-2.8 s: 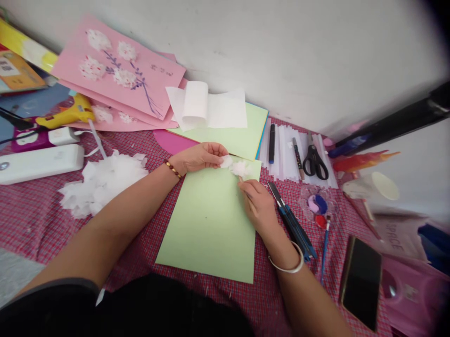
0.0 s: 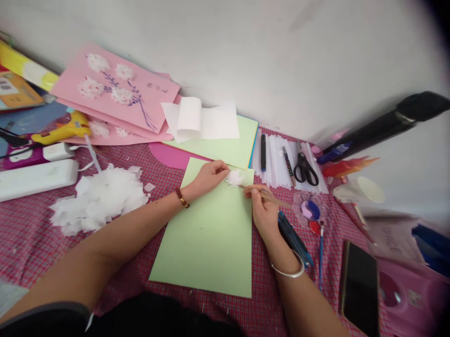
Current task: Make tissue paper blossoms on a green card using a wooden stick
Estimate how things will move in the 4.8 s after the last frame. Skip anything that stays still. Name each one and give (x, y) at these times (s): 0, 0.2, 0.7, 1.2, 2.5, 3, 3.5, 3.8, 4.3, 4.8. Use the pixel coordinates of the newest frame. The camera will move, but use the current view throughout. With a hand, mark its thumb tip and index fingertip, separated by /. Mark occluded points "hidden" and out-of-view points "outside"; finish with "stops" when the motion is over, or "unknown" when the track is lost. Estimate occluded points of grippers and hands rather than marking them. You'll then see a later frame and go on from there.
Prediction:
flat wooden stick: (266, 196) (272, 196) (272, 198) (267, 197) (260, 195) (261, 198) (252, 200) (247, 204) (247, 199) (265, 199)
white tissue paper piece: hidden hidden hidden (145, 188) (232, 182) (233, 185) (233, 182) (232, 180) hidden hidden
left hand: (228, 173)/(227, 176) (225, 164)/(223, 170) (167, 128)/(161, 137) (149, 187)/(150, 184) (224, 184)/(227, 188) (225, 183)/(227, 187) (224, 182)/(227, 184) (225, 174)/(225, 173) (216, 130)/(212, 131) (168, 168)/(164, 169)
right hand: (255, 189)/(249, 192) (262, 190)/(256, 193) (255, 192)/(251, 194) (254, 192)/(249, 194) (249, 189)/(244, 188) (252, 192)/(247, 192) (243, 196)/(237, 194) (241, 198)/(233, 195) (242, 200)/(236, 197) (251, 193)/(247, 194)

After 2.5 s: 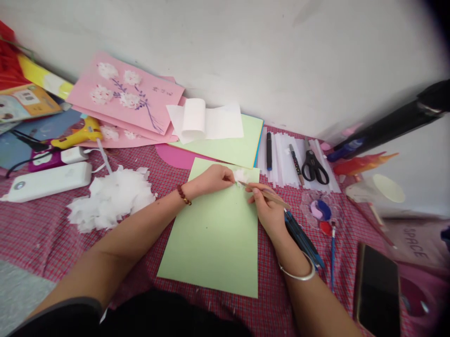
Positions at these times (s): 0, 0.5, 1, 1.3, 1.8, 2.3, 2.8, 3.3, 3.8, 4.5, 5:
flat wooden stick: (266, 195) (267, 197) (257, 200) (253, 204) (252, 199) (271, 198) (268, 197) stops
small white scrap: (93, 254) (93, 254) (93, 254) (93, 254) (93, 254) (93, 254) (91, 256) (123, 257) (149, 175) hidden hidden
left hand: (229, 184)/(232, 187) (230, 183)/(232, 187) (229, 182)/(232, 184) (230, 173)/(230, 172) (219, 129)/(215, 131) (173, 168)/(170, 169) (92, 260)/(100, 258) (125, 258)/(129, 255) (148, 180)/(146, 184) (92, 131)/(91, 139) unknown
right hand: (255, 189)/(249, 187) (258, 191)/(252, 191) (249, 195)/(243, 193) (246, 198)/(239, 194) (247, 199)/(241, 197) (256, 193)/(253, 193) stops

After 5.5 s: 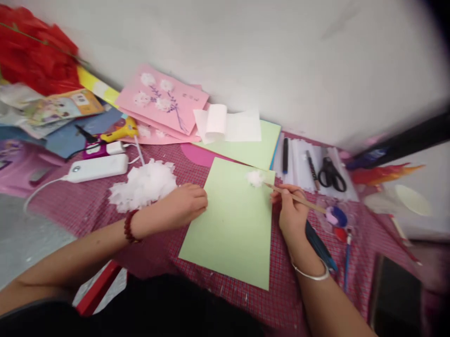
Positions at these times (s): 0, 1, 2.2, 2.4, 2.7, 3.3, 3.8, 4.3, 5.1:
flat wooden stick: (295, 198) (289, 193) (284, 190) (282, 189) (283, 188) (291, 190) stops
left hand: (205, 207)/(203, 212) (260, 184)/(263, 180) (255, 180)/(260, 176) (252, 175)/(256, 172) (251, 178)/(257, 175) (252, 171)/(252, 170) (250, 152)/(249, 153) (159, 186)/(163, 189) (176, 173)/(171, 177)
right hand: (284, 189)/(280, 189) (283, 187)/(277, 186) (274, 186)/(266, 184) (273, 185)/(264, 184) (276, 183)/(269, 185) (283, 183)/(277, 184) (285, 185)/(280, 184) (281, 188)/(278, 187) (282, 188)/(279, 186)

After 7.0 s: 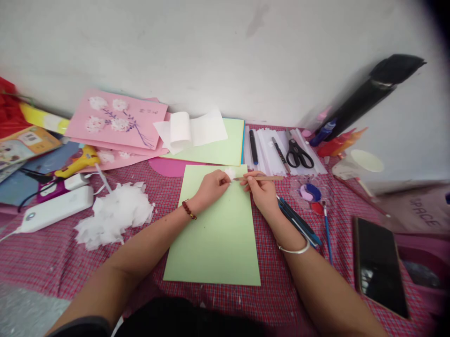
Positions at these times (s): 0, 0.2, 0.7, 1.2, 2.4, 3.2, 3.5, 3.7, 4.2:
flat wooden stick: (259, 178) (263, 182) (254, 184) (261, 183) (263, 184) (254, 187) (255, 185) (256, 185) (259, 185)
white tissue paper piece: hidden hidden hidden hidden (142, 200) (217, 168) (219, 175) (222, 182) (229, 179)
left hand: (226, 185)/(229, 187) (226, 184)/(227, 186) (220, 180)/(223, 177) (200, 157)/(198, 157) (146, 203)/(147, 205) (220, 175)/(221, 168) (218, 179)/(217, 180) (218, 185)/(220, 187) (221, 184)/(224, 183)
right hand: (249, 176)/(246, 178) (253, 178)/(250, 181) (243, 181)/(242, 184) (250, 181)/(247, 183) (248, 184)/(247, 185) (242, 186)/(239, 188) (245, 183)/(241, 185) (246, 182)/(243, 184) (248, 182)/(245, 183)

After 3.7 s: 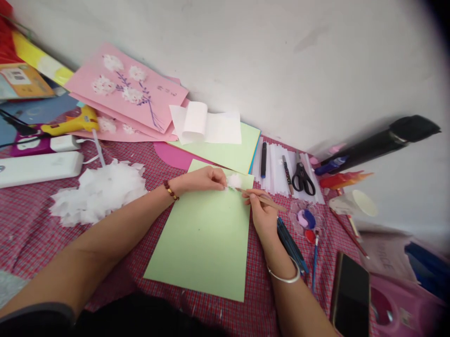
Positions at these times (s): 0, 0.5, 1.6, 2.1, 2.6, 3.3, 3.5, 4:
flat wooden stick: (262, 198) (265, 200) (246, 208) (256, 203) (243, 206) (251, 208) (265, 205) (261, 206)
left hand: (225, 189)/(225, 191) (225, 188)/(228, 188) (224, 177)/(224, 176) (228, 179)/(225, 179) (229, 183)/(226, 184) (225, 185)/(227, 189) (223, 186)/(226, 188) (235, 185)/(230, 186)
right hand: (252, 194)/(248, 194) (255, 194)/(251, 194) (242, 206)/(234, 203) (251, 200)/(245, 201) (240, 204)/(232, 200) (245, 202)/(239, 202) (255, 197)/(249, 198) (252, 200)/(245, 202)

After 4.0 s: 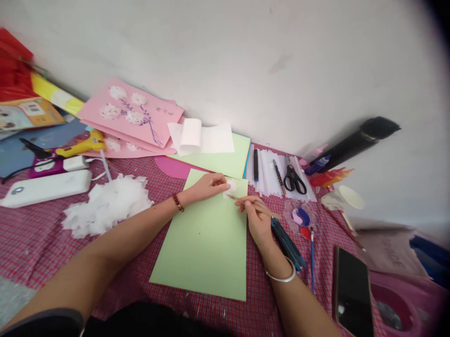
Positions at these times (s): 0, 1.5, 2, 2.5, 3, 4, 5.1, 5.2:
flat wooden stick: (255, 206) hidden (239, 249) stops
yellow hot glue gun: (86, 144) (56, 149) (120, 173) (189, 199) (263, 228) (234, 216) stops
left hand: (229, 188)/(225, 190) (64, 153)/(59, 158) unknown

